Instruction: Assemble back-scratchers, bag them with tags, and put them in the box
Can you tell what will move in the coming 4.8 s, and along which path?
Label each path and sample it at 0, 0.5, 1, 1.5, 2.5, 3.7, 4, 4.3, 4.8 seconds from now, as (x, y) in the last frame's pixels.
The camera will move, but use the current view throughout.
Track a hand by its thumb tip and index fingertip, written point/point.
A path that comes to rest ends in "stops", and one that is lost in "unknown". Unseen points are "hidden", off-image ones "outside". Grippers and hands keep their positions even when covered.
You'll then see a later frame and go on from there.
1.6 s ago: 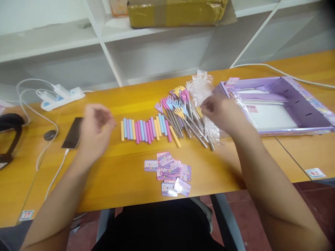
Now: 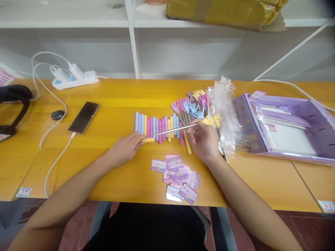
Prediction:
yellow handle grip: (147, 140) (146, 139) (145, 140) (142, 136) (143, 144) (152, 152) (144, 145) (137, 139) (138, 142)
telescopic rod with yellow claw: (184, 128) (185, 130) (185, 131) (180, 130) (168, 144) (168, 152) (165, 145) (158, 139) (162, 142)
left hand: (142, 142)/(146, 139) (141, 142)/(148, 136) (136, 141)/(149, 136) (140, 140)/(144, 134) (146, 147)/(147, 143) (156, 154)/(155, 151) (149, 148)/(149, 145) (143, 142)/(142, 141) (136, 146)/(135, 142)
right hand: (198, 120)/(192, 125) (198, 123)/(189, 127) (198, 127)/(187, 129) (217, 115)/(200, 119) (184, 132)/(175, 133) (174, 138)/(167, 139) (172, 141)/(170, 129) (173, 142)/(164, 140) (187, 144)/(183, 148)

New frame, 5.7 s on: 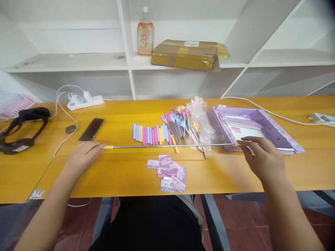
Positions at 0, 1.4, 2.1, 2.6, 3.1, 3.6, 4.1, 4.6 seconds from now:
yellow handle grip: (106, 147) (147, 153) (108, 158) (122, 159) (148, 159) (150, 160) (144, 161) (98, 156)
telescopic rod with yellow claw: (176, 146) (161, 151) (173, 154) (174, 151) (161, 156) (160, 160) (158, 160) (167, 153)
left hand: (101, 151)/(106, 145) (145, 153)/(144, 155) (104, 161)/(107, 157) (120, 161)/(125, 158) (145, 161)/(149, 159) (146, 163)/(151, 160) (141, 161)/(142, 160) (92, 158)/(97, 155)
right hand: (239, 144)/(237, 143) (175, 149)/(170, 151) (234, 150)/(232, 150) (223, 146)/(217, 144) (172, 154)/(170, 154) (168, 158)/(166, 161) (172, 157)/(168, 159) (230, 150)/(229, 150)

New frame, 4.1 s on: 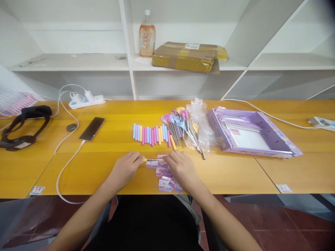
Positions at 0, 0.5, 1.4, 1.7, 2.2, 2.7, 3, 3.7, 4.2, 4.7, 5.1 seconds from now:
yellow handle grip: (143, 160) (98, 154) (147, 164) (145, 162) (147, 153) (140, 138) (142, 140) (142, 140) (142, 139) (142, 137) hidden
telescopic rod with yellow claw: (157, 160) (166, 153) (160, 164) (157, 163) (160, 152) (151, 125) (154, 127) (151, 126) (150, 124) (145, 122) (166, 130)
clear plastic bag: hidden hidden hidden hidden hidden hidden (199, 127) (175, 124) (130, 127) (133, 137) (132, 135)
left hand: (140, 160)/(141, 159) (92, 156)/(97, 153) (144, 167)/(151, 162) (139, 165)/(146, 161) (144, 157)/(149, 154) (143, 139)/(145, 140) (144, 140)/(146, 142) (146, 143)/(149, 143) (148, 146)/(148, 144) (146, 143)/(148, 147) (141, 139)/(143, 140)
right hand: (170, 157)/(167, 159) (228, 151)/(227, 151) (169, 165)/(163, 163) (167, 163)/(162, 162) (171, 149)/(171, 150) (188, 129)/(197, 127) (188, 131)/(194, 128) (178, 130)/(174, 120) (144, 141)/(137, 141) (143, 128)/(143, 133) (168, 136)/(164, 135)

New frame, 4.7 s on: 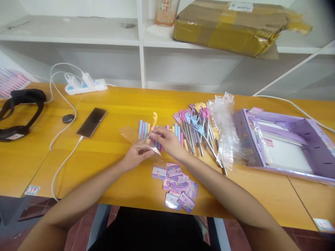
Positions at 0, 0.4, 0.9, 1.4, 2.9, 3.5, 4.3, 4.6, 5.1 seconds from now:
yellow handle grip: (148, 142) hidden hidden hidden (173, 153) (164, 157) (156, 158) (152, 155) (147, 148)
telescopic rod with yellow claw: (154, 123) (182, 138) (164, 154) (159, 154) (152, 143) (139, 144) (134, 136) (134, 127) (130, 123)
clear plastic bag: (137, 140) (136, 138) (132, 139) (128, 143) (129, 138) (138, 144) (134, 135) (137, 133) (135, 129)
left hand: (154, 151)/(155, 153) (147, 145)/(150, 145) (146, 143)/(145, 144) (149, 145)/(148, 147) (142, 140)/(147, 138) (153, 152)/(158, 151) (153, 153)/(157, 152) (162, 167)/(165, 167) (159, 161)/(160, 168)
right hand: (151, 131)/(150, 135) (184, 147)/(178, 143) (172, 160)/(167, 156) (169, 160)/(165, 156) (173, 157)/(173, 155) (167, 162)/(165, 160) (165, 166)/(169, 165) (162, 167)/(171, 171) (169, 168)/(163, 162)

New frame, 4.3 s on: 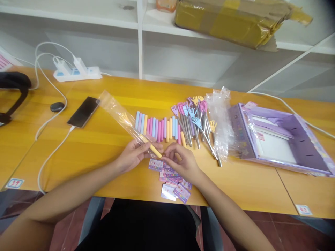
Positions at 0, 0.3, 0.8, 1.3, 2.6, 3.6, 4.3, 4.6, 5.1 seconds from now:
yellow handle grip: (153, 149) (149, 145) (144, 138) (149, 142) (157, 153) (148, 190) (145, 197) (144, 199) (141, 207)
telescopic rod with yellow claw: (131, 125) (131, 116) (127, 111) (139, 117) (146, 124) (149, 157) (151, 165) (151, 166) (145, 175)
clear plastic bag: (130, 125) (134, 122) (132, 118) (144, 132) (148, 130) (150, 174) (148, 180) (148, 181) (144, 189)
pink and purple paper tag: hidden hidden hidden hidden hidden (172, 160) (174, 161) (179, 158) (176, 166)
left hand: (151, 143)/(155, 142) (160, 157)/(163, 158) (157, 151)/(157, 158) (153, 145)/(156, 144) (160, 161)/(160, 156) (152, 142)/(152, 143) (157, 151)/(156, 152) (157, 150)/(155, 155) (149, 139)/(151, 157)
right hand: (162, 157)/(166, 156) (159, 158)/(169, 162) (166, 159)/(161, 153) (163, 162)/(158, 163) (160, 156)/(168, 163) (169, 160)/(171, 159) (172, 161)/(168, 155) (179, 153)/(172, 147) (173, 160)/(165, 163)

